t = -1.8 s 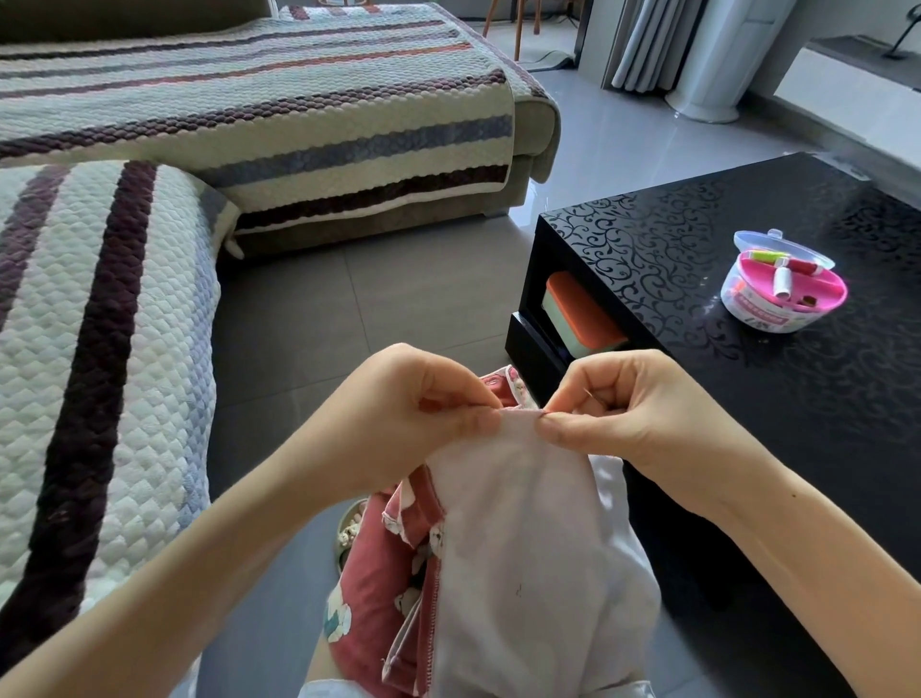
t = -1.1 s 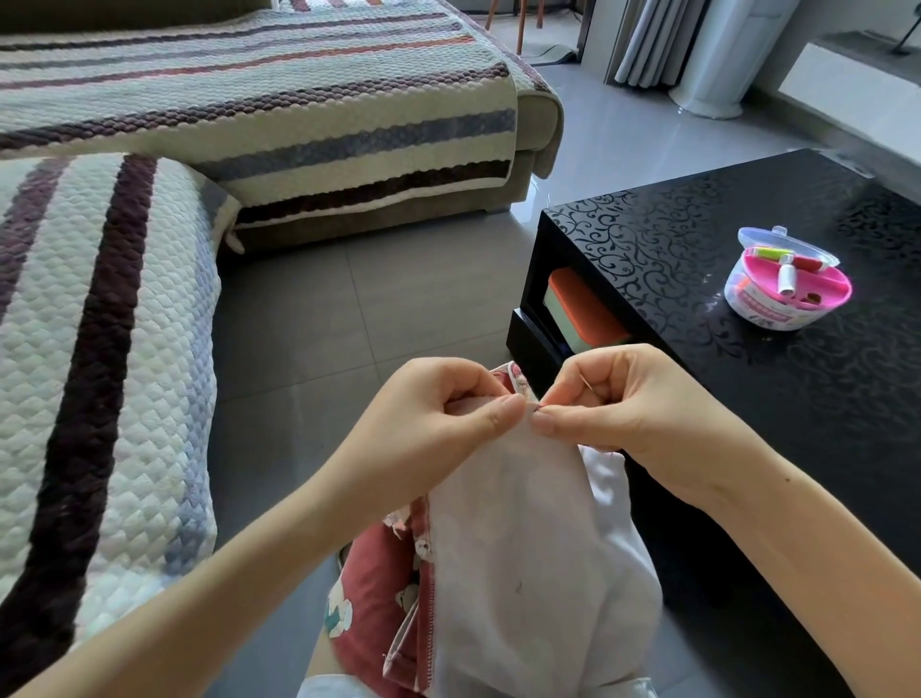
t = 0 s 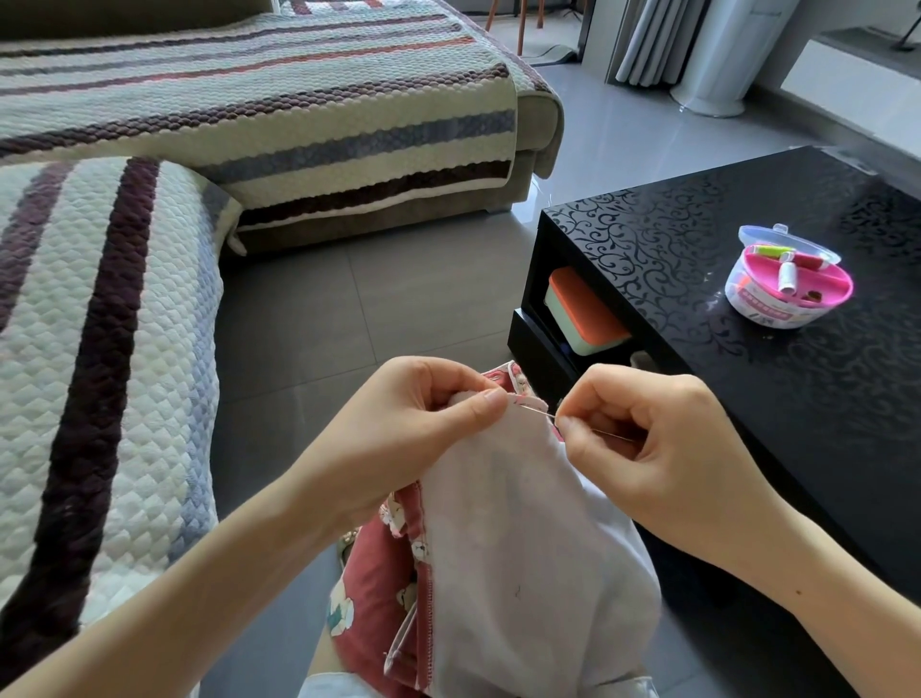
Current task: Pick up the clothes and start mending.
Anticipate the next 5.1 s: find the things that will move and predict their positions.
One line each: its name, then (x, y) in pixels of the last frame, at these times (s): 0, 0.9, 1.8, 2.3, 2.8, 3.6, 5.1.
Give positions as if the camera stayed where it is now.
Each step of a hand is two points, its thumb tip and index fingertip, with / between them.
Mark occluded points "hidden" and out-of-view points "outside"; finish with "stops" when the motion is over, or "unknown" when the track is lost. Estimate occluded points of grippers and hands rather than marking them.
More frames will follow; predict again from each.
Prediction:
sewing needle with red thread: (544, 413) (550, 418) (543, 412) (524, 409) (537, 394) (598, 304) (525, 379)
left hand: (507, 398)/(514, 415) (518, 404)/(526, 425) (536, 414)/(545, 435) (535, 412)/(543, 432) (555, 407)/(548, 428) (503, 446)/(511, 465) (507, 464)/(519, 478)
right hand: (559, 430)/(570, 449) (565, 426)/(560, 441) (545, 426)/(546, 428) (533, 414)/(531, 406) (556, 379)/(546, 396) (610, 306)/(600, 312) (504, 400)/(488, 437)

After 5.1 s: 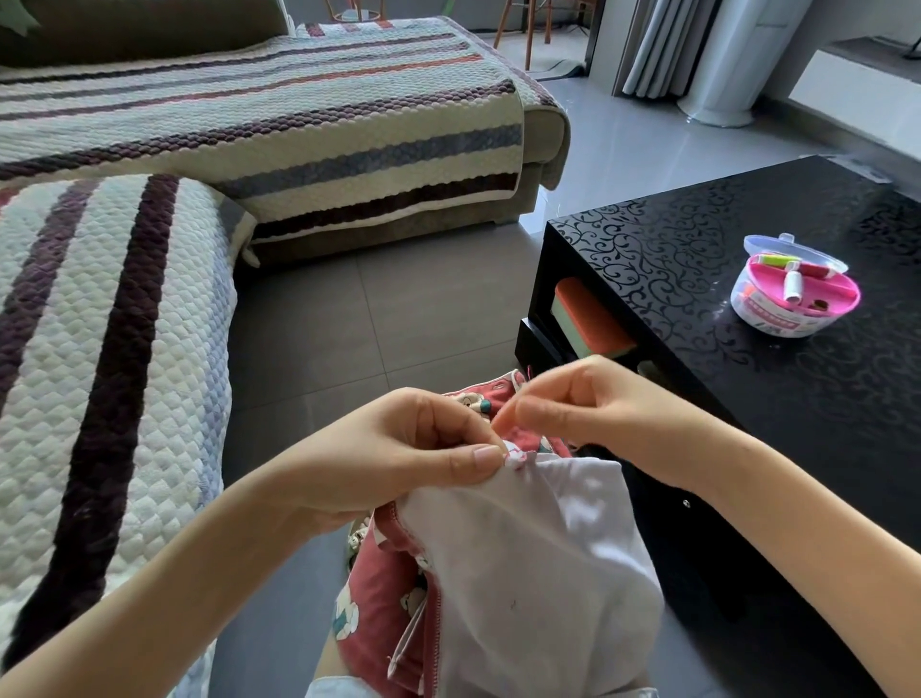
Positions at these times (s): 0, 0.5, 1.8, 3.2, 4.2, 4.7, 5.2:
sewing needle with red thread: (524, 386) (516, 391) (519, 436) (523, 442) (521, 440) (518, 437) (513, 435)
left hand: (505, 468)/(516, 481) (518, 473)/(521, 485) (491, 434)/(500, 460) (508, 429)/(501, 461) (498, 433)/(503, 460) stops
right hand: (502, 406)/(488, 443) (507, 408)/(519, 427) (547, 443)/(545, 455) (557, 441)/(560, 460) (545, 447)/(550, 464) (534, 440)/(527, 455) (525, 448)/(520, 449)

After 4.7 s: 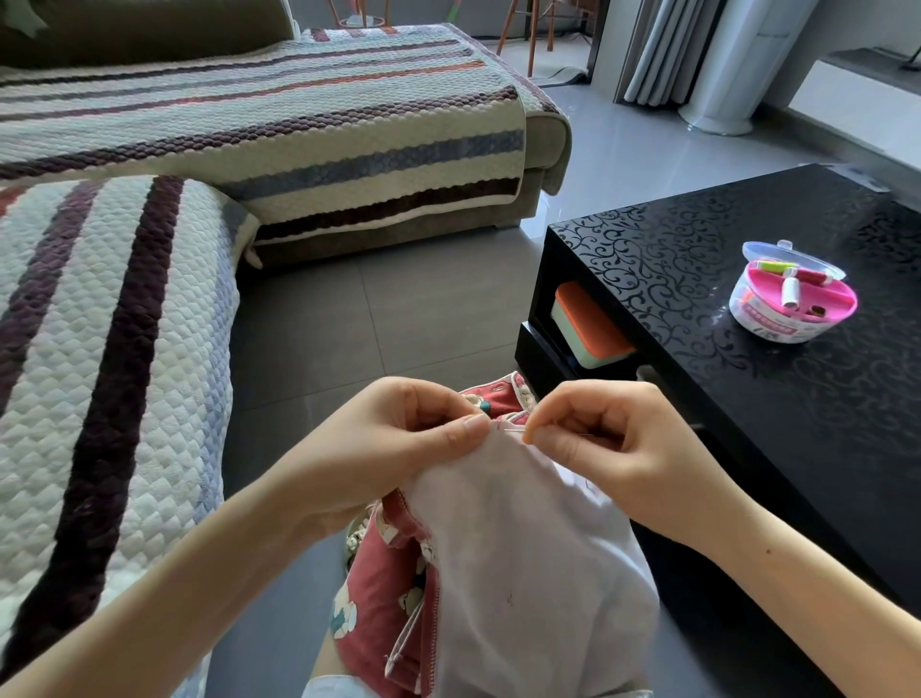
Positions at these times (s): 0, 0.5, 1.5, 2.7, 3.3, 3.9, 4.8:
sewing needle with red thread: (517, 435) (513, 433) (514, 411) (619, 326) (489, 432) (583, 358) (502, 392)
left hand: (494, 428)/(503, 452) (498, 430)/(503, 456) (518, 412)/(518, 434) (504, 463)/(504, 479) (489, 474)/(500, 489) (496, 483)/(506, 499) (505, 479)/(509, 494)
right hand: (533, 438)/(526, 452) (524, 446)/(518, 447) (516, 419)/(500, 408) (620, 325)/(614, 329) (480, 446)/(476, 468) (581, 354)/(585, 363) (489, 417)/(502, 436)

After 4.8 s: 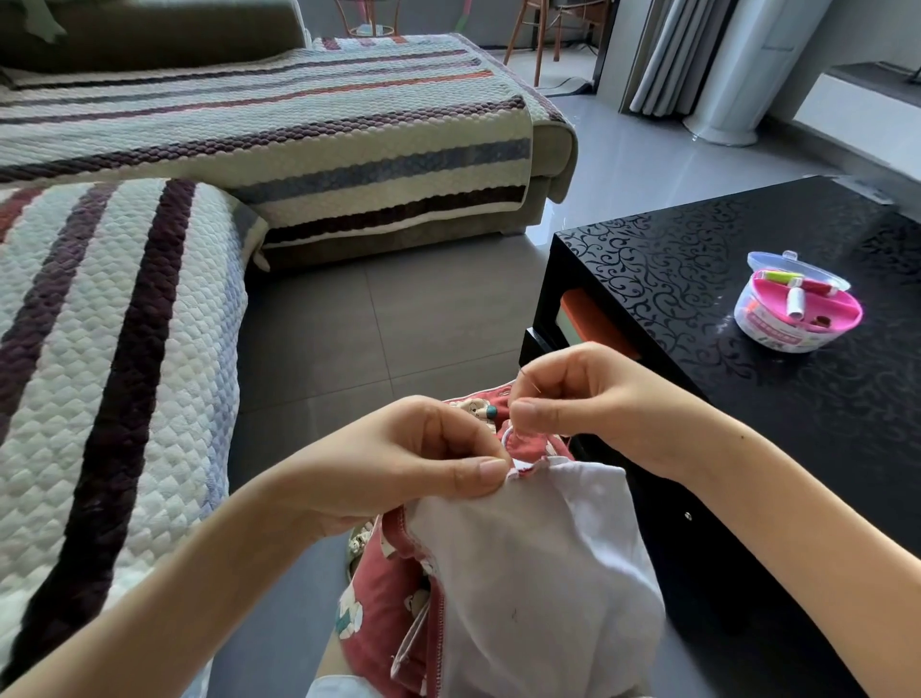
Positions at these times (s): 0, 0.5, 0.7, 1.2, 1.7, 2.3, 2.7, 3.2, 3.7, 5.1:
sewing needle with red thread: (512, 394) (519, 424) (522, 436) (523, 408) (524, 381) (527, 420) (529, 444) (527, 446) (517, 453) (513, 439)
left hand: (515, 479)/(520, 493) (502, 466)/(505, 482) (501, 474)/(503, 476) (510, 459)/(513, 464) (533, 485)/(529, 474) (512, 467)/(507, 475) (502, 451)/(506, 456) (499, 452)/(503, 454) (510, 465)/(513, 463) (510, 452)/(520, 461)
right hand: (500, 419)/(512, 437) (507, 442)/(495, 446) (514, 473)/(522, 476) (522, 459)/(549, 457) (508, 407)/(530, 406) (528, 459)/(552, 463) (555, 451)/(553, 466) (558, 455)/(555, 472) (549, 457)/(568, 479) (520, 452)/(513, 458)

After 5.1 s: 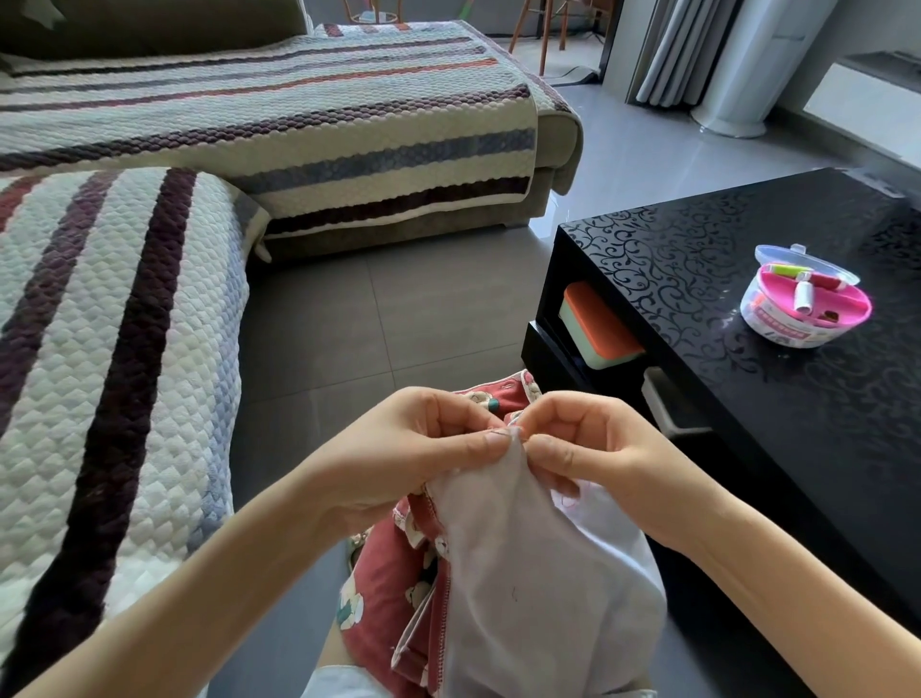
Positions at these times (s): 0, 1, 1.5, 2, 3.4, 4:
sewing needle with red thread: (515, 433) (533, 421) (535, 412) (581, 332) (574, 342) (515, 425)
left hand: (512, 446)/(522, 456) (553, 444)/(552, 445) (551, 432)/(546, 447) (535, 457)/(539, 460) (506, 504)/(529, 499) (504, 490)/(529, 490)
right hand: (523, 446)/(516, 453) (537, 419)/(533, 432) (540, 394)/(539, 403) (577, 316)/(577, 323) (576, 337)/(578, 349) (509, 433)/(508, 468)

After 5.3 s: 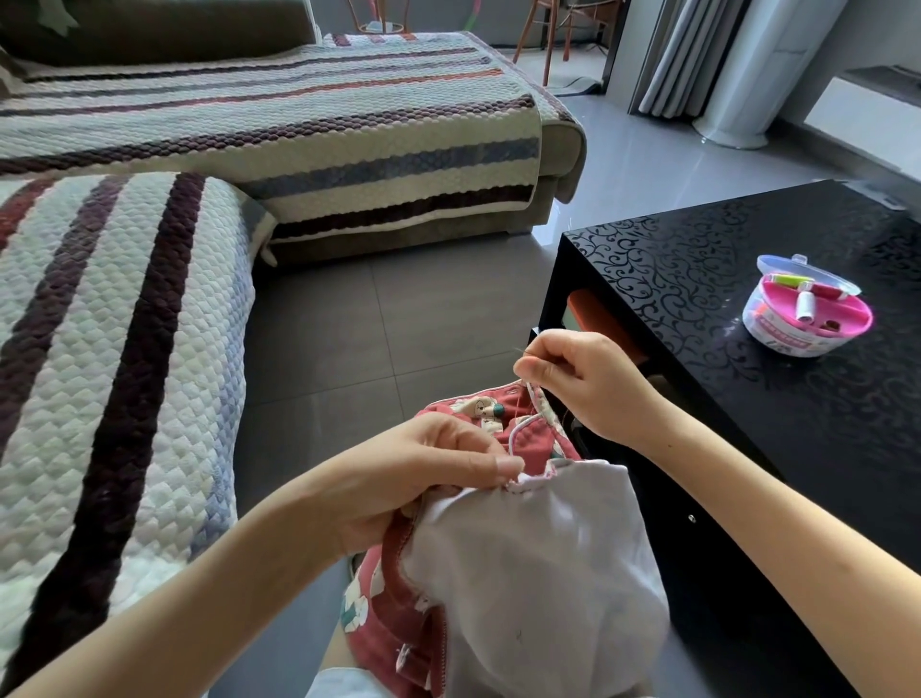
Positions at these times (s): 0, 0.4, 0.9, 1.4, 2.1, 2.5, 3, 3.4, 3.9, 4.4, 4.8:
sewing needle with red thread: (518, 354) hidden hidden hidden hidden hidden hidden hidden (563, 454) (556, 446) (541, 435)
left hand: (526, 472)/(500, 502) (511, 434)/(510, 475) (515, 410)/(502, 453) (509, 485)/(488, 452) (500, 456)/(491, 445) (551, 467)/(533, 457) (535, 467)/(531, 459) (551, 459)/(545, 455) (525, 430)/(525, 439) (524, 429)/(526, 433) (529, 443)/(532, 435)
right hand: (511, 362)/(528, 380) (511, 462)/(517, 468) (547, 473)/(581, 476) (559, 462)/(593, 464) (534, 478)/(555, 479) (553, 474)/(564, 470) (550, 483)/(543, 460) (540, 468)/(558, 469) (572, 463)/(573, 473) (572, 456)/(568, 467) (575, 456)/(576, 473)

